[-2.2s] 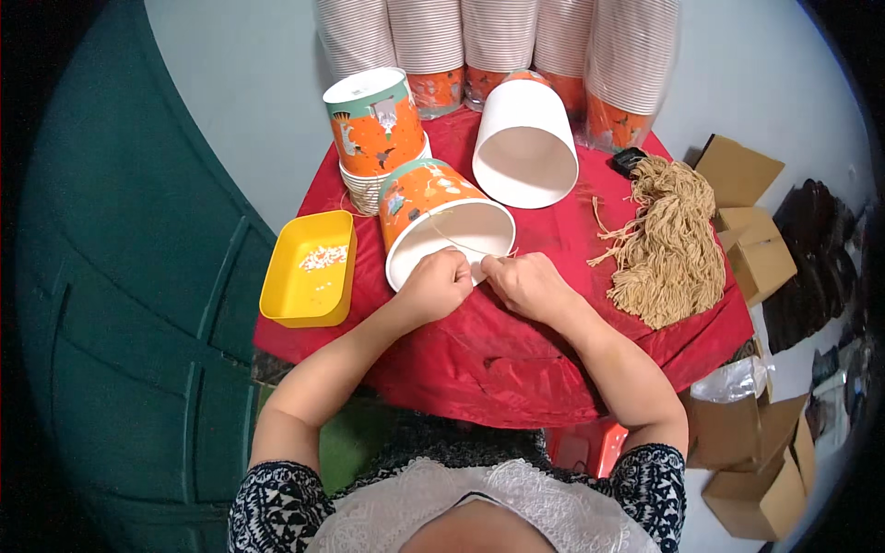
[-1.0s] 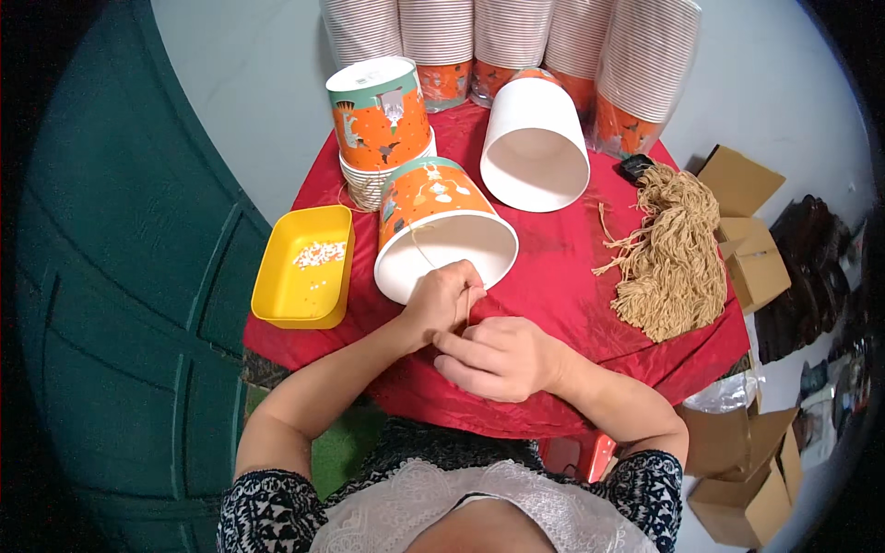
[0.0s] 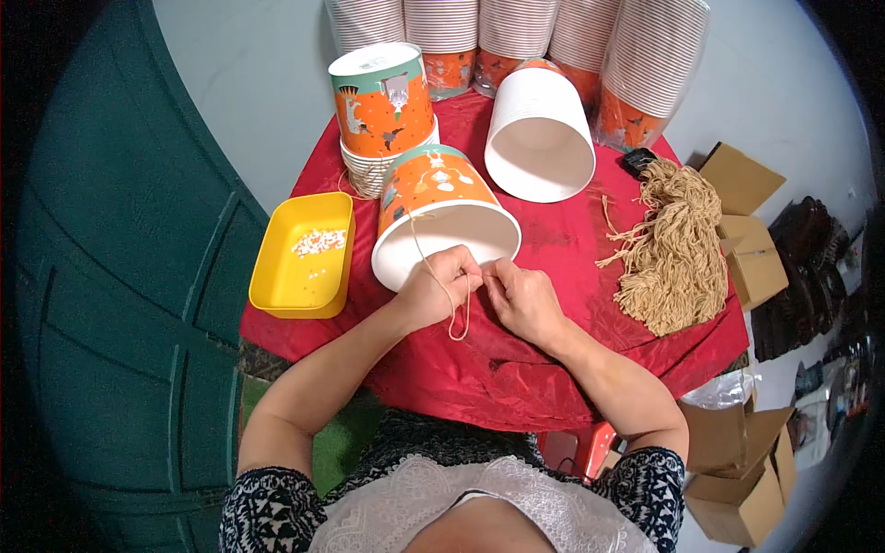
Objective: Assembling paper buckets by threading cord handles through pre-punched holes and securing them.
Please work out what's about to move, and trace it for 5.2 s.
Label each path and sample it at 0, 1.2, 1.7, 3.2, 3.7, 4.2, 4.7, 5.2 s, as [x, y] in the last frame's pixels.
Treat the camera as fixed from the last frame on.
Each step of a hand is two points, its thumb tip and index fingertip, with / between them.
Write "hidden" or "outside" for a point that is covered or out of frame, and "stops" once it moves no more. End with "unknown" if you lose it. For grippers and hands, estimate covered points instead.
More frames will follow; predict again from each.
tan cord handle: [452, 310] [455, 305] [454, 305] [442, 308] [439, 302] [437, 312] [436, 299] [443, 307]
right hand: [486, 280]/[493, 278] [489, 274]/[487, 270] [490, 274]/[484, 266] [485, 278]/[488, 276] [483, 292]/[483, 286] [486, 295]/[485, 286] [489, 298]/[488, 287] [488, 283]/[490, 283]

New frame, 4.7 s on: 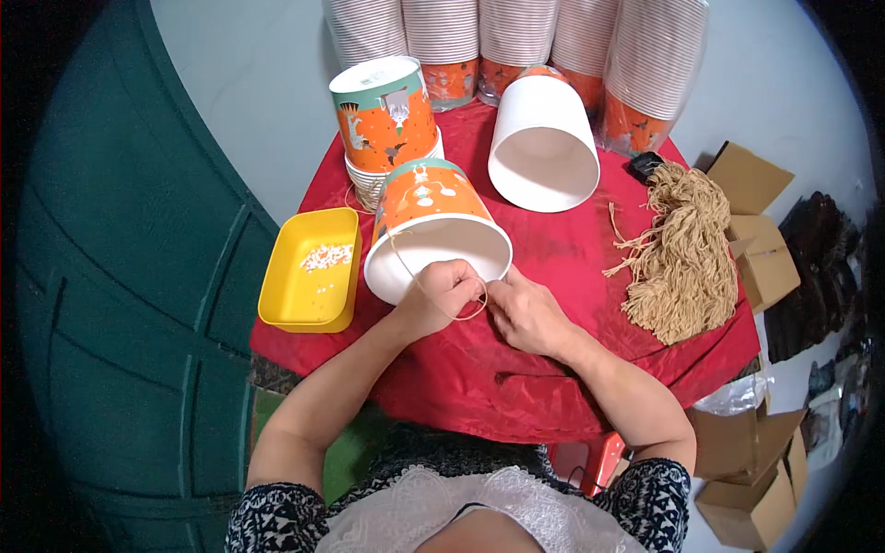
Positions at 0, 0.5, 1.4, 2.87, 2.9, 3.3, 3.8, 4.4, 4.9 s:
right hand: [496, 310]/[494, 299] [494, 294]/[496, 295] [500, 284]/[501, 280] [491, 290]/[495, 279] [491, 289]/[495, 279] [488, 289]/[493, 283] [488, 285]/[492, 283] [486, 289]/[491, 284] [483, 293]/[487, 287]

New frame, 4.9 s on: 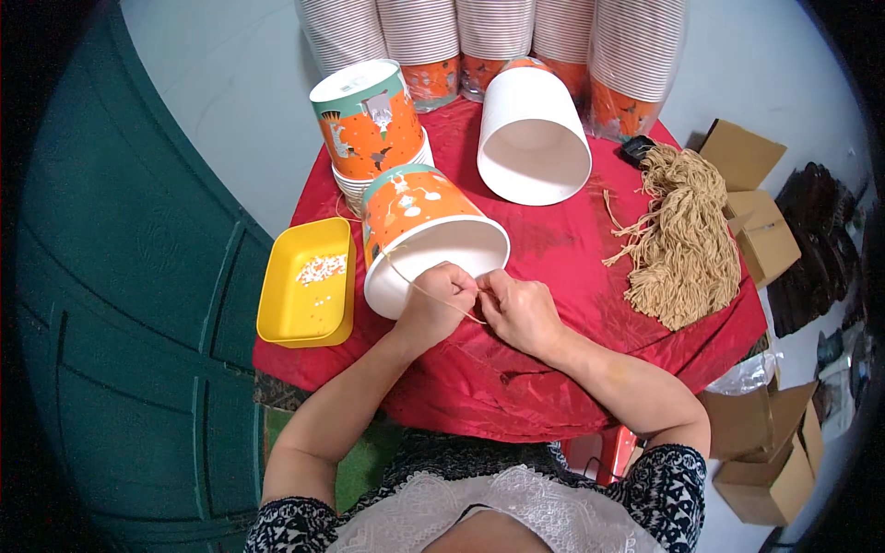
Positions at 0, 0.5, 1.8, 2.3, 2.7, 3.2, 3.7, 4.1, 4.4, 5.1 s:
orange printed paper bucket: [429, 234] [432, 230] [423, 232] [423, 234] [426, 231] [439, 234] [410, 332] [404, 362] [397, 367] [396, 385]
tan cord handle: [442, 301] [446, 304] [444, 301] [444, 297] [447, 289] [492, 314] [476, 393] [472, 406] [478, 415] [477, 439]
left hand: [468, 291]/[466, 291] [471, 287]/[467, 289] [463, 290]/[461, 292] [461, 293]/[454, 297] [464, 289]/[454, 294] [477, 336]/[473, 327] [270, 297]/[282, 283] [270, 316]/[311, 308] [261, 339]/[302, 325] [263, 377]/[302, 360]
right hand: [483, 293]/[487, 287] [486, 288]/[487, 291] [490, 289]/[493, 291] [500, 292]/[503, 293] [500, 288]/[503, 292] [509, 257]/[501, 268] [510, 306]/[496, 316] [506, 330]/[496, 344] [517, 343]/[508, 350] [502, 361]/[509, 371]

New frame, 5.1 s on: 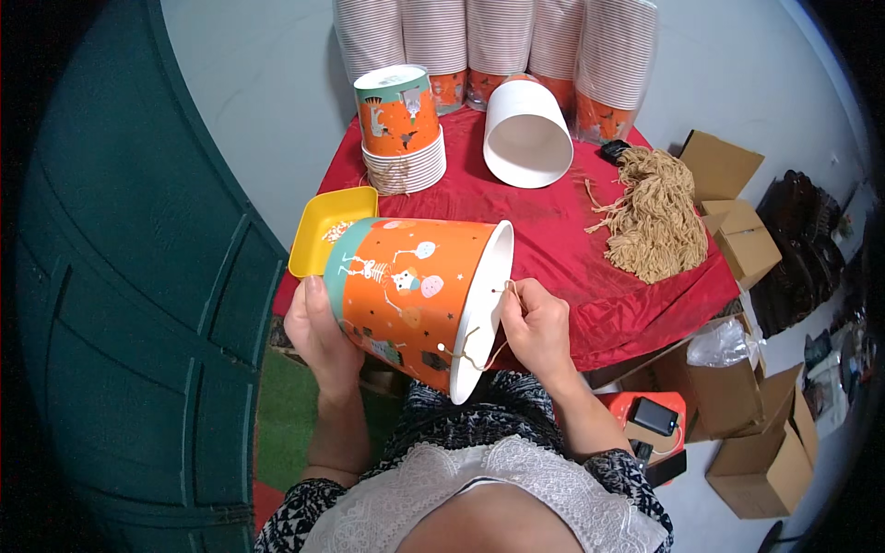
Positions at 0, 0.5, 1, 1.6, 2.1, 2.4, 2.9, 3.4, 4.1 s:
orange printed paper bucket: [419, 300] [415, 291] [415, 279] [425, 277] [433, 256] [356, 177] [288, 87] [342, 60] [390, 71]
tan cord handle: [484, 366] [480, 356] [490, 327] [492, 321] [496, 323] [388, 292] [302, 154] [349, 125] [384, 128]
left hand: [306, 280]/[341, 275] [306, 269]/[338, 266] [319, 267]/[341, 284] [334, 274]/[350, 288] [341, 271]/[337, 265] [258, 193]/[263, 189] [234, 92]/[237, 85] [296, 55]/[299, 51] [357, 49]/[357, 46]
right hand: [505, 290]/[511, 302] [507, 286]/[508, 303] [502, 320]/[488, 306] [486, 319]/[507, 333] [496, 322]/[506, 319] [545, 305]/[538, 293] [579, 310]/[572, 307] [572, 312]/[566, 312] [565, 314]/[563, 312]

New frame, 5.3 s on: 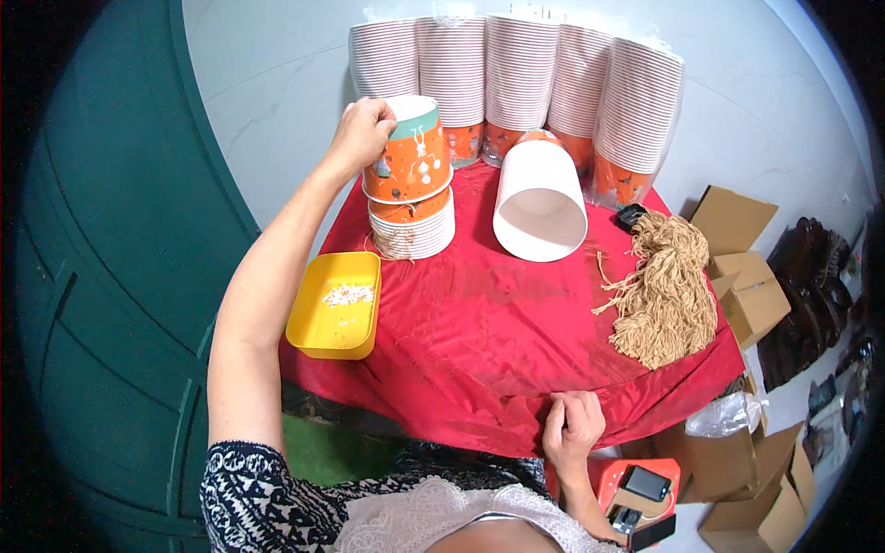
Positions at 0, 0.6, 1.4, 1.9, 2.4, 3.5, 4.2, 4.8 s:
orange printed paper bucket: [408, 151] [408, 158] [409, 162] [407, 165] stops
tan cord handle: [408, 212] [408, 221] [409, 226] [408, 229] stops
left hand: [388, 123]/[385, 128] [387, 129]/[385, 131] [391, 140]/[389, 139] [390, 143]/[388, 141] [391, 138]/[388, 138] [391, 143]/[389, 141] stops

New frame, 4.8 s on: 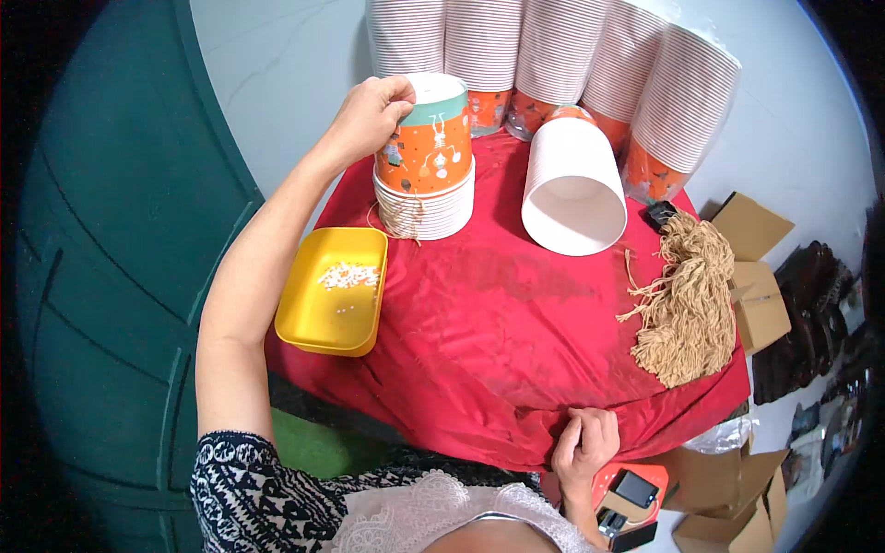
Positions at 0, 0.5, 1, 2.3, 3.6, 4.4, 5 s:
orange printed paper bucket: [574, 213] [574, 213] [574, 213] [574, 213] [559, 206] [568, 227] [529, 277]
left hand: [404, 105]/[407, 103] [403, 103]/[405, 103] [404, 104]/[405, 104] [367, 124]/[362, 100] [515, 208]/[503, 212] [516, 223]/[516, 220] [472, 229]/[460, 250]
right hand: [579, 419]/[575, 415] [578, 419]/[575, 415] [580, 419]/[577, 415] [597, 402]/[594, 398] [603, 229]/[611, 232] [621, 242]/[616, 256] [631, 236]/[620, 249]

